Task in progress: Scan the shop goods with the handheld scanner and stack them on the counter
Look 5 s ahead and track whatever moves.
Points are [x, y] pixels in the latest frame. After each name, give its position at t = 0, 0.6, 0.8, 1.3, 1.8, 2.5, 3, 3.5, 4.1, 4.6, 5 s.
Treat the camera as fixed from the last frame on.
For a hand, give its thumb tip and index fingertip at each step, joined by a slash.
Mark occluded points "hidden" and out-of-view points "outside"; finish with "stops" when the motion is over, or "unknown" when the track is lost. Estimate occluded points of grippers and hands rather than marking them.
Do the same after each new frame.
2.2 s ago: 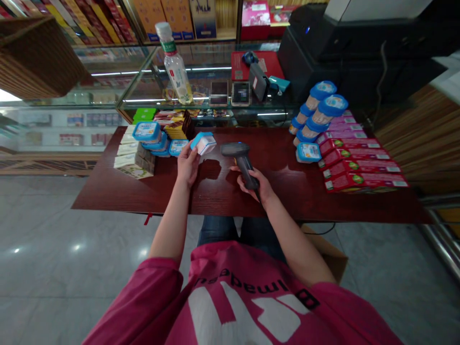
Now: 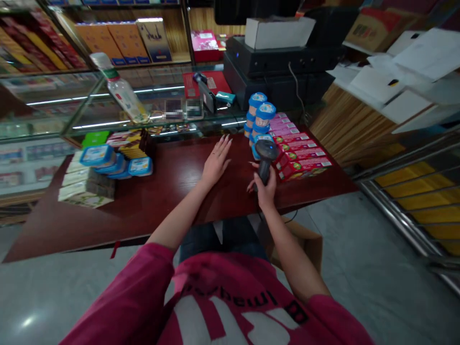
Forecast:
black handheld barcode scanner: [265, 156] [199, 168] [197, 174] [197, 178] [197, 175] [246, 164] hidden hidden [186, 159] [188, 163] [195, 159]
small blue-lidded tub: [140, 168] [142, 165] [162, 173] [169, 176] [168, 175] [196, 164] [268, 137] stops
small blue-lidded tub: [97, 155] [97, 155] [97, 155] [97, 155] [97, 155] [97, 155] [97, 155] [97, 155] [97, 156] [104, 154] [156, 157]
left hand: [229, 160]/[232, 141] [151, 172]/[150, 162] [159, 179]/[162, 170] [164, 181]/[164, 173] [163, 182]/[162, 173] [195, 170]/[191, 161] [262, 144]/[271, 138] [241, 149]/[247, 131] [113, 164]/[102, 158] [110, 161]/[107, 154] [152, 165]/[149, 158]
right hand: [252, 175]/[261, 163] [201, 182]/[201, 178] [198, 185]/[198, 180] [205, 186]/[200, 187] [206, 185]/[201, 188] [238, 183]/[246, 168] unknown

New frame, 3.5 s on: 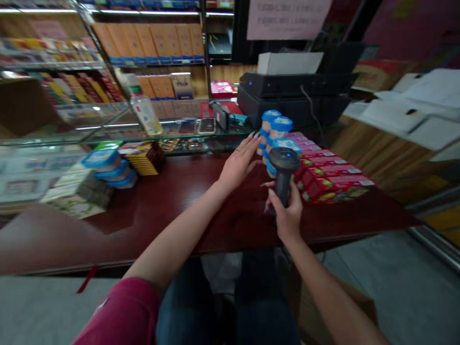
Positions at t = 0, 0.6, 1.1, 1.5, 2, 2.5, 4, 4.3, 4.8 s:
black handheld barcode scanner: hidden [193, 166] [194, 171] [203, 166] [200, 169] [211, 161] [238, 169] [194, 174] [193, 175]
small blue-lidded tub: [101, 159] [102, 158] [110, 156] [161, 165] [168, 169] [170, 170] [288, 185] stops
small blue-lidded tub: [114, 172] [114, 172] [114, 172] [114, 172] [114, 172] [114, 172] [114, 172] [118, 169] [143, 172]
left hand: [256, 159]/[263, 138] [114, 166]/[105, 159] [111, 162]/[110, 155] [155, 171]/[154, 164] [161, 172]/[160, 168] [166, 174]/[163, 167] [182, 178]/[186, 160] [125, 181]/[112, 163] [134, 179]/[132, 174]

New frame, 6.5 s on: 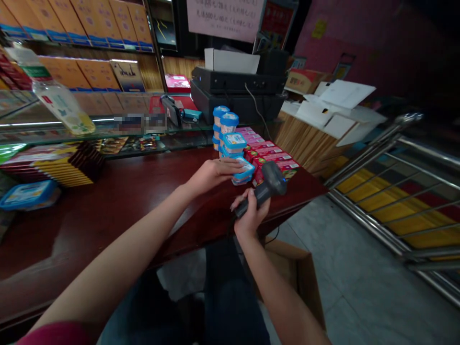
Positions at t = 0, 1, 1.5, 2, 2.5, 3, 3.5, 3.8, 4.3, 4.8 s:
black handheld barcode scanner: [268, 185] [176, 166] [140, 176] [143, 179] [143, 180] [217, 159] [287, 179] [281, 178] [175, 166] [157, 163]
small blue-lidded tub: [30, 196] [30, 196] [26, 194] [102, 188] [104, 189] [156, 171] [245, 156] [247, 155] [251, 158] [251, 158]
left hand: [235, 177]/[246, 171] [120, 179]/[124, 162] [52, 197]/[55, 185] [90, 193]/[90, 185] [94, 192]/[94, 185] [150, 180]/[152, 169] [242, 165]/[254, 158] [247, 166]/[256, 155] [118, 174]/[108, 149] [41, 177]/[44, 161]
right hand: [250, 188]/[258, 187] [167, 185]/[178, 180] [141, 185]/[138, 182] [139, 189]/[139, 190] [137, 188]/[138, 192] [198, 169]/[207, 168] [267, 178]/[274, 183] [259, 179]/[266, 183] [165, 178]/[171, 173] [151, 174]/[152, 172]

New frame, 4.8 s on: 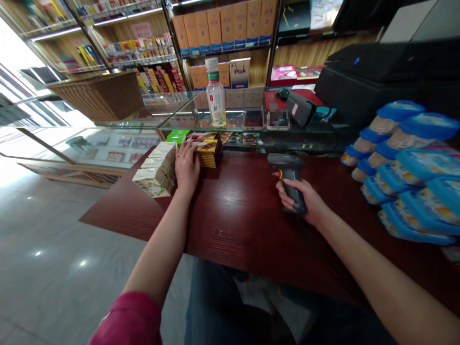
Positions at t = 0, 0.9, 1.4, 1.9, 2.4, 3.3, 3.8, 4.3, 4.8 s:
black handheld barcode scanner: [289, 169] [265, 181] [296, 164] [408, 161] [441, 176] [268, 168] [242, 198] [246, 194] [334, 147]
yellow and maroon flat packet: [199, 143] [239, 163] [242, 162] [302, 174] [316, 157] [326, 159] stops
yellow and maroon flat packet: hidden hidden hidden hidden hidden [202, 142] [232, 157] [234, 162] [283, 155]
left hand: [196, 156]/[199, 144] [236, 164]/[234, 164] [238, 167]/[238, 163] [305, 185]/[309, 176] [327, 172]/[327, 157] [201, 157]/[206, 144] [229, 156]/[227, 155] [231, 159]/[228, 158] [279, 160]/[283, 153]
right hand: [281, 180]/[275, 176] [261, 197]/[265, 196] [286, 175]/[288, 173] [379, 173]/[382, 168] [397, 185]/[400, 184] [266, 188]/[265, 178] [253, 220]/[247, 197] [256, 215]/[251, 193] [315, 171]/[332, 157]

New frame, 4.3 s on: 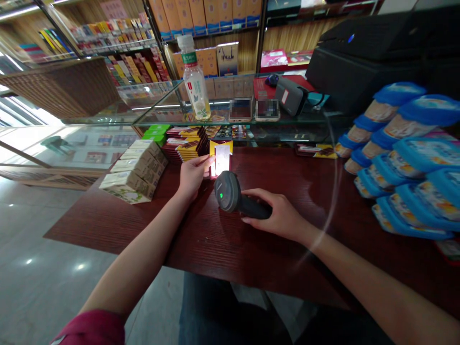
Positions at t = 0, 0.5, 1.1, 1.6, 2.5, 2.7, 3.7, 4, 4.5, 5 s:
black handheld barcode scanner: [233, 196] [329, 140] outside outside [235, 174] [227, 184] [411, 133] outside outside [381, 145]
yellow and maroon flat packet: [221, 159] [273, 148] [317, 147] [318, 147] [318, 147] [318, 147] [318, 147] hidden hidden hidden
yellow and maroon flat packet: hidden hidden hidden hidden [201, 144] [206, 149] [253, 153] [321, 145] stops
left hand: [216, 156]/[214, 155] [269, 155]/[273, 147] [318, 165]/[326, 150] [280, 159]/[299, 138] [194, 151]/[194, 145] [202, 153]/[203, 151] [252, 162]/[248, 153] [309, 154]/[319, 147] [312, 156]/[320, 148] [294, 156]/[307, 136]
right hand: [244, 219]/[238, 194] [307, 168]/[325, 150] [452, 171]/outside [391, 163]/[421, 141] [244, 205]/[241, 179] [241, 215]/[233, 188] [349, 169]/[394, 143] [415, 178]/[459, 158] [387, 192]/[431, 174] [333, 185]/[350, 161]

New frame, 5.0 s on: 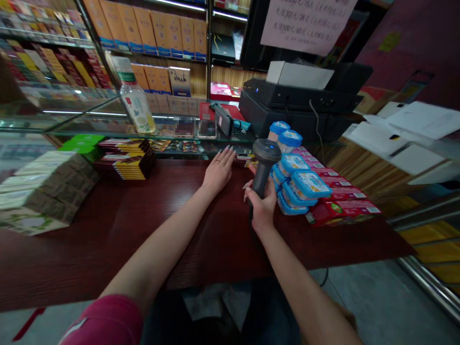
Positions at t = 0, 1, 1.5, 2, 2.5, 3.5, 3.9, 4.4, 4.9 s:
black handheld barcode scanner: [265, 158] [170, 201] [171, 200] [188, 180] [261, 181] [233, 176] [187, 174] [168, 198] [171, 194]
yellow and maroon flat packet: hidden [154, 165] [158, 167] [159, 168] [228, 155] [247, 157] stops
yellow and maroon flat packet: hidden hidden hidden hidden hidden hidden [121, 162] [150, 166] [152, 168]
left hand: [228, 167]/[236, 152] [146, 169]/[148, 165] [150, 170]/[153, 168] [153, 174]/[155, 168] [216, 162]/[222, 156] [186, 165]/[197, 150] [117, 175]/[127, 164] [144, 169]/[141, 165] [145, 172]/[144, 167]
right hand: [245, 186]/[254, 169] [180, 230]/[176, 205] [181, 228]/[177, 203] [189, 209]/[195, 188] [248, 210]/[259, 183] [230, 199]/[226, 187] [189, 201]/[183, 187] [184, 230]/[174, 200] [184, 228]/[177, 198]

